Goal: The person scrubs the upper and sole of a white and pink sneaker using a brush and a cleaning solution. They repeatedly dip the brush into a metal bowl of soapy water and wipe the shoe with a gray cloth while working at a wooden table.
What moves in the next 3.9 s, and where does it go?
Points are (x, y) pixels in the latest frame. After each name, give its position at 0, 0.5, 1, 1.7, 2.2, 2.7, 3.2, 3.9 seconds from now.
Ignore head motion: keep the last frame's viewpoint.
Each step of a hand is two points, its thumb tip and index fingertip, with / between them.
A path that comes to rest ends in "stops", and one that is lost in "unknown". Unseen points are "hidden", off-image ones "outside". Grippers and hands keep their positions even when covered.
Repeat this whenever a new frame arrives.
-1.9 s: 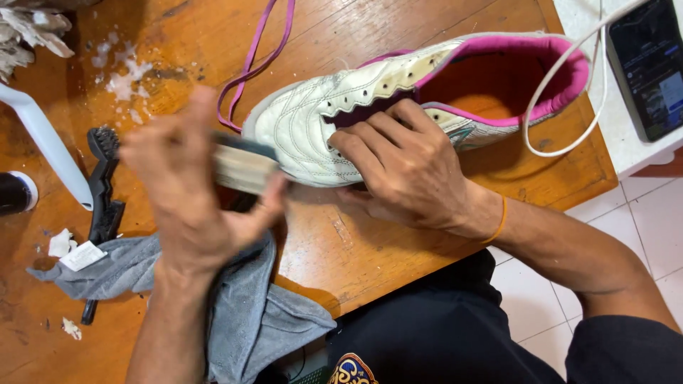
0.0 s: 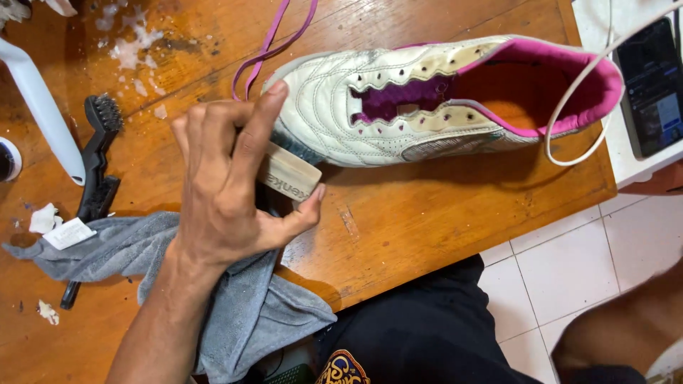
wooden scrub brush: (275, 164) (279, 158) (279, 158) (277, 156) (277, 157) (274, 157) (272, 156) (261, 147)
left hand: (323, 185)/(270, 93) (324, 172)/(276, 84) (323, 172)/(272, 84) (321, 169)/(267, 77) (320, 166)/(265, 76) (319, 165)/(263, 76) (317, 164)/(260, 73) (304, 169)/(222, 58)

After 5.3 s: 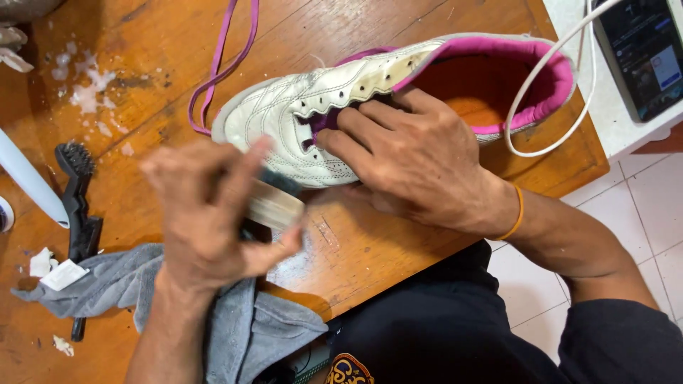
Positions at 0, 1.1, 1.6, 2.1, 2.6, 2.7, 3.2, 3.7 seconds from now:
wooden scrub brush: (263, 198) (261, 204) (229, 187) (222, 182) (255, 199) (217, 176) (263, 203) (230, 184)
left hand: (296, 206)/(233, 122) (290, 213)/(233, 137) (283, 199)/(213, 127) (270, 198)/(187, 117) (292, 207)/(230, 127) (267, 188)/(178, 111) (301, 216)/(244, 135) (286, 203)/(210, 130)
right hand: (309, 182)/(331, 132) (315, 178)/(328, 132) (321, 178)/(328, 131) (325, 163)/(327, 132) (311, 177)/(327, 133) (321, 166)/(326, 133) (308, 187)/(325, 135) (321, 178)/(326, 135)

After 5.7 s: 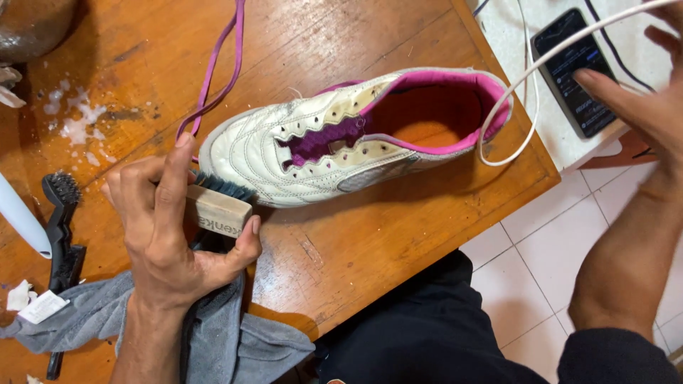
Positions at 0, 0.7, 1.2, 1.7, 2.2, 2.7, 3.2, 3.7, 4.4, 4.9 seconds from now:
wooden scrub brush: (211, 205) (211, 203) (208, 201) (206, 204) (205, 202) (205, 203) (236, 222) (218, 216) (229, 226) (207, 217)
left hand: (259, 217)/(183, 143) (256, 212)/(176, 138) (251, 209)/(171, 135) (251, 211)/(175, 138) (247, 211)/(173, 136) (246, 212)/(172, 136) (280, 238)/(209, 166) (262, 231)/(183, 156) (271, 246)/(198, 168) (247, 239)/(168, 156)

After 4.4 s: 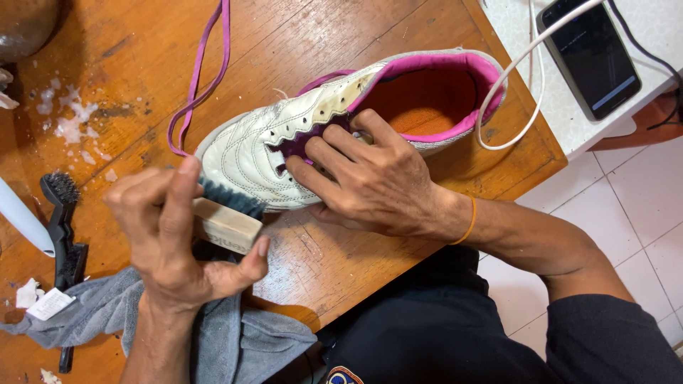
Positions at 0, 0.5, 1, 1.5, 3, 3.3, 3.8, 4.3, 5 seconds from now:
wooden scrub brush: (220, 219) (196, 209) (262, 233) (189, 195) (216, 204) (237, 221) (240, 217) (223, 220) (261, 244)
left hand: (264, 237)/(183, 160) (239, 231)/(151, 148) (295, 244)/(242, 190) (252, 205)/(164, 153) (263, 215)/(209, 148) (281, 242)/(247, 165) (290, 234)/(242, 155) (267, 225)/(216, 149) (298, 256)/(277, 196)
right hand: (301, 177)/(297, 156) (303, 184)/(300, 156) (285, 208)/(297, 157) (286, 217)/(297, 156) (293, 222)/(306, 179) (292, 224)/(312, 181) (294, 222)/(313, 184) (298, 220)/(311, 181) (293, 226)/(311, 180)

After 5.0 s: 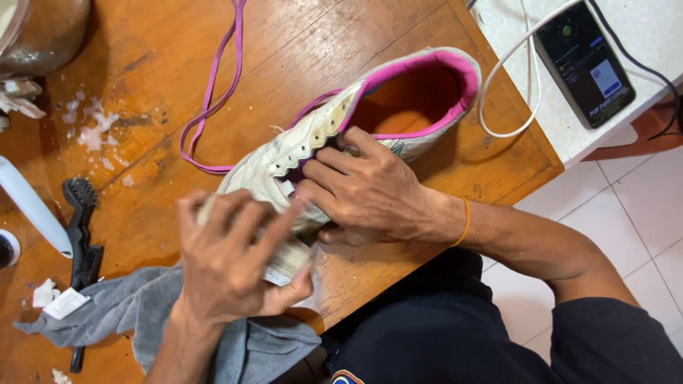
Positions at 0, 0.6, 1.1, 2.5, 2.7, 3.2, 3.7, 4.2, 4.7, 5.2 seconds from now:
white and pink sneaker: (350, 142) (353, 137) (354, 139) (345, 142) (341, 137) (336, 137) (341, 141) (346, 132) (348, 131) (327, 120)
wooden scrub brush: (267, 243) (251, 230) (266, 232) (212, 209) (250, 223) (269, 243) (246, 237) (124, 246) (214, 223) (199, 204)
left hand: (301, 255)/(282, 198) (297, 241)/(228, 164) (308, 254)/(267, 173) (277, 225)/(201, 164) (296, 245)/(253, 179) (307, 258)/(256, 198) (270, 253)/(243, 205) (176, 261)/(68, 172) (284, 231)/(212, 188) (267, 217)/(192, 166)
right hand: (297, 227)/(315, 184) (295, 229)/(314, 186) (295, 232)/(307, 180) (287, 240)/(300, 190) (281, 231)/(297, 196) (292, 231)/(295, 192) (286, 238)/(302, 189) (293, 212)/(300, 171) (277, 226)/(302, 163) (264, 201)/(284, 161)

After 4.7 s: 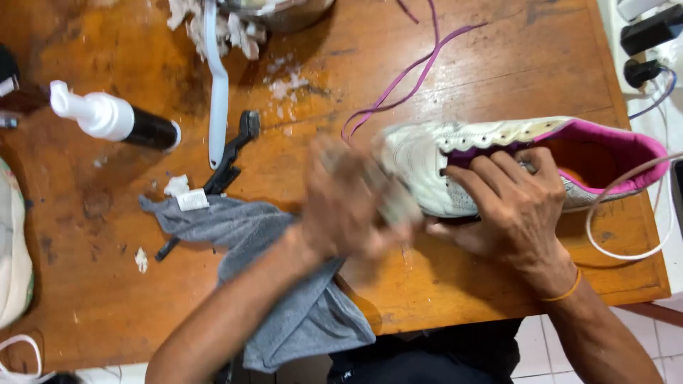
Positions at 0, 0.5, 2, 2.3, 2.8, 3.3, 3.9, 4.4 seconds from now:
white and pink sneaker: (521, 166) (498, 152) (489, 158) (476, 158) (491, 157) (489, 164) (486, 159) (482, 162)
wooden scrub brush: (379, 189) (369, 170) (384, 205) (388, 205) (379, 178) (364, 150) (401, 173) (388, 160)
left hand: (419, 222)/(410, 160) (405, 206)/(393, 139) (408, 220)/(395, 151) (409, 220)/(401, 149) (402, 199)/(389, 127) (405, 177)/(378, 105) (416, 192)/(396, 117) (410, 181)/(397, 111)
right hand: (415, 216)/(455, 177) (404, 193)/(440, 169) (414, 195)/(431, 159) (414, 195)/(432, 161) (405, 199)/(434, 162) (402, 201)/(435, 164) (416, 199)/(449, 173) (410, 207)/(445, 175)

